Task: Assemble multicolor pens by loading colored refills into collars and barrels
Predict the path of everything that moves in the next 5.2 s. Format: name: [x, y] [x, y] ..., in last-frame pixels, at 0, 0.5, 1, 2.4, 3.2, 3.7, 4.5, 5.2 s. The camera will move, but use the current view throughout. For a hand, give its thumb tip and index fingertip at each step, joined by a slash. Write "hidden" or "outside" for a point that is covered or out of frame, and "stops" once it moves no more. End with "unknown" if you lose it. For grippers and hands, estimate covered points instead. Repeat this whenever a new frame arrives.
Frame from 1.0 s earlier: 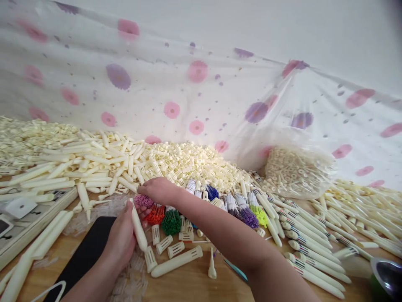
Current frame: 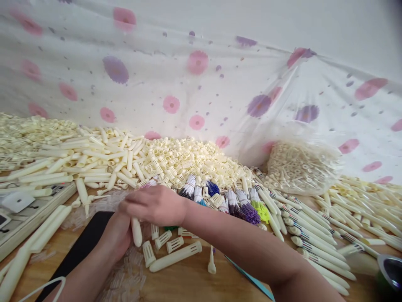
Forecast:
cream pen barrel with slotted collar: [136, 228] [164, 236] [161, 233] [163, 232] [166, 240] [169, 243] [169, 244] [173, 249]
pink-tipped refill: [129, 202] [205, 210] [187, 230] [182, 215] [181, 218] [182, 219] [184, 224] [188, 233]
left hand: [139, 192]/[144, 194] [172, 239]/[176, 233] [165, 234]/[173, 234] [173, 233]/[176, 217] [180, 232]/[180, 243] [186, 239]/[186, 228] [184, 243]/[186, 231] [188, 252]/[191, 239]
right hand: [131, 206]/[123, 209] [220, 207]/[221, 200] [202, 240]/[190, 243] [183, 213]/[188, 215] [183, 211]/[186, 218] [182, 214]/[185, 222] [189, 223]/[184, 228] [192, 234]/[194, 240]

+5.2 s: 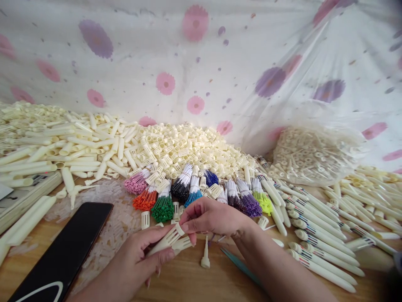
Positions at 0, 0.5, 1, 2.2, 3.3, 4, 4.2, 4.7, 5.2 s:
cream pen barrel with slotted collar: [162, 244] [163, 246] [162, 248] [122, 226] [129, 230] [166, 240] [169, 240] [168, 242] [168, 244]
orange-tipped refill: hidden hidden hidden hidden [132, 212] [200, 206] [197, 210] stops
left hand: [177, 249]/[183, 233] [180, 251]/[185, 237] [177, 254]/[184, 248] [128, 197]/[132, 205] [135, 204]/[137, 205] [170, 234]/[177, 234] [170, 238]/[179, 235] [169, 243]/[175, 228] [172, 247]/[177, 231]
right hand: [182, 230]/[183, 237] [181, 237]/[184, 238] [182, 238]/[181, 239] [160, 195]/[154, 197] [135, 226]/[133, 228] [216, 193]/[224, 194] [208, 199]/[216, 200] [208, 195]/[213, 196] [215, 194]/[223, 195]

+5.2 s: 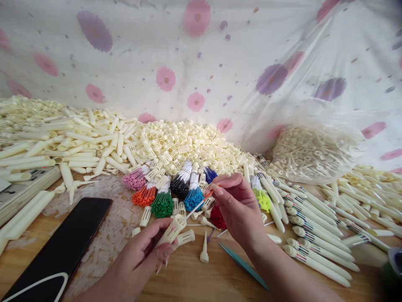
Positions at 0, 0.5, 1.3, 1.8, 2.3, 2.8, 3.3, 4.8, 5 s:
cream pen barrel with slotted collar: [167, 238] [168, 239] [162, 235] [164, 235] [166, 239] [162, 242] [167, 243] [169, 244] [174, 247]
orange-tipped refill: [198, 206] [197, 208] [177, 219] [178, 218] [173, 229] [171, 227] [177, 233] [181, 245] [184, 248]
teal tweezers: [244, 266] [244, 266] [244, 266] [244, 266] [244, 266] [244, 266] [234, 254] [204, 249] [206, 248]
left hand: [171, 242]/[176, 227] [172, 242]/[178, 226] [169, 236]/[175, 221] [172, 238]/[177, 223] [177, 237]/[181, 226] [174, 227]/[178, 223] [177, 245]/[176, 240] [172, 246]/[186, 231] [173, 253]/[191, 231]
right hand: [215, 189]/[223, 190] [210, 192]/[217, 193] [183, 218]/[186, 218] [179, 218]/[184, 225] [184, 237]/[180, 226] [221, 236]/[235, 246] [242, 254]/[238, 255] [214, 249]/[214, 260] [216, 250]/[211, 256]

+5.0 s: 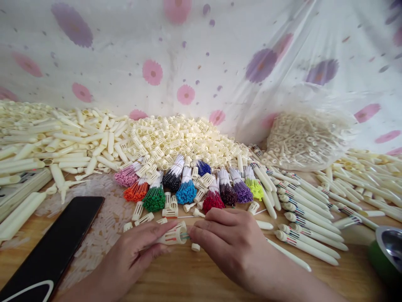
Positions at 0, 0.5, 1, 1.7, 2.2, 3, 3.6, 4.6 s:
cream pen barrel with slotted collar: [162, 238] [156, 236] [155, 229] [131, 217] [129, 215] [134, 226] [137, 230] [146, 225]
orange-tipped refill: [172, 239] [169, 238] [168, 227] [140, 198] [134, 198] [138, 202] [140, 204] hidden
green-tipped refill: hidden hidden hidden hidden hidden hidden [156, 209] [166, 185]
teal tweezers: [187, 237] [199, 232] [196, 221] [213, 243] stops
left hand: [163, 244]/[179, 222] [163, 239]/[170, 224] [160, 230]/[165, 220] [146, 204]/[141, 199] [144, 203]/[135, 204] [146, 208]/[138, 207] [152, 211]/[141, 209] [158, 222]/[156, 222]
right hand: [198, 238]/[196, 244] [197, 236]/[193, 232] [194, 224]/[191, 221] [188, 204]/[184, 209] [155, 200]/[155, 201] [149, 206]/[157, 204] [156, 215]/[160, 215] [177, 172]/[182, 170]

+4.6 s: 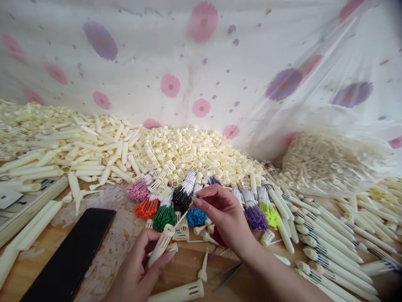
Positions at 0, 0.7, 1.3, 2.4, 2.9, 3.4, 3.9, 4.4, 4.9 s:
cream pen barrel with slotted collar: [158, 251] [159, 255] [158, 253] [159, 258] [160, 256] [158, 262] [157, 257] [156, 253] [156, 253]
green-tipped refill: [183, 216] [179, 220] [173, 227] [171, 241] [175, 242] [167, 276] [171, 260] [173, 253] [174, 253]
left hand: [170, 250]/[167, 247] [170, 252]/[168, 250] [170, 252]/[168, 251] [171, 256]/[169, 254] [168, 256]/[167, 253] [160, 262]/[162, 259] [161, 258]/[168, 250] [162, 256]/[169, 248] [164, 255]/[169, 251]
right hand: [195, 201]/[200, 199] [181, 214]/[187, 210] [174, 219]/[181, 226] [166, 233]/[183, 246] [179, 242]/[174, 250] [181, 267]/[169, 272] [186, 257]/[174, 268] [185, 254]/[175, 264] [182, 252]/[173, 260]

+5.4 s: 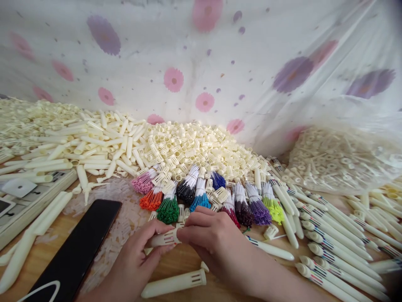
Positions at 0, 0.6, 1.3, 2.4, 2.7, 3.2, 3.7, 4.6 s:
cream pen barrel with slotted collar: [160, 240] [160, 240] [162, 242] [159, 241] [160, 240] [151, 235] [153, 243] [162, 241]
green-tipped refill: [176, 237] [175, 237] [176, 238] [170, 241] [172, 239] [158, 213] [163, 217] [170, 216]
left hand: [168, 241]/[173, 236] [164, 241]/[170, 237] [171, 244]/[173, 241] [170, 243]/[171, 240] [171, 241]/[172, 238] [166, 220]/[162, 223] [173, 227]/[166, 230] [174, 222]/[175, 223]
right hand: [187, 235]/[183, 253] [183, 240]/[174, 252] [184, 248]/[181, 245] [173, 245]/[177, 245] [181, 243]/[176, 245] [203, 188]/[197, 188] [185, 197]/[187, 200] [201, 210]/[193, 210]

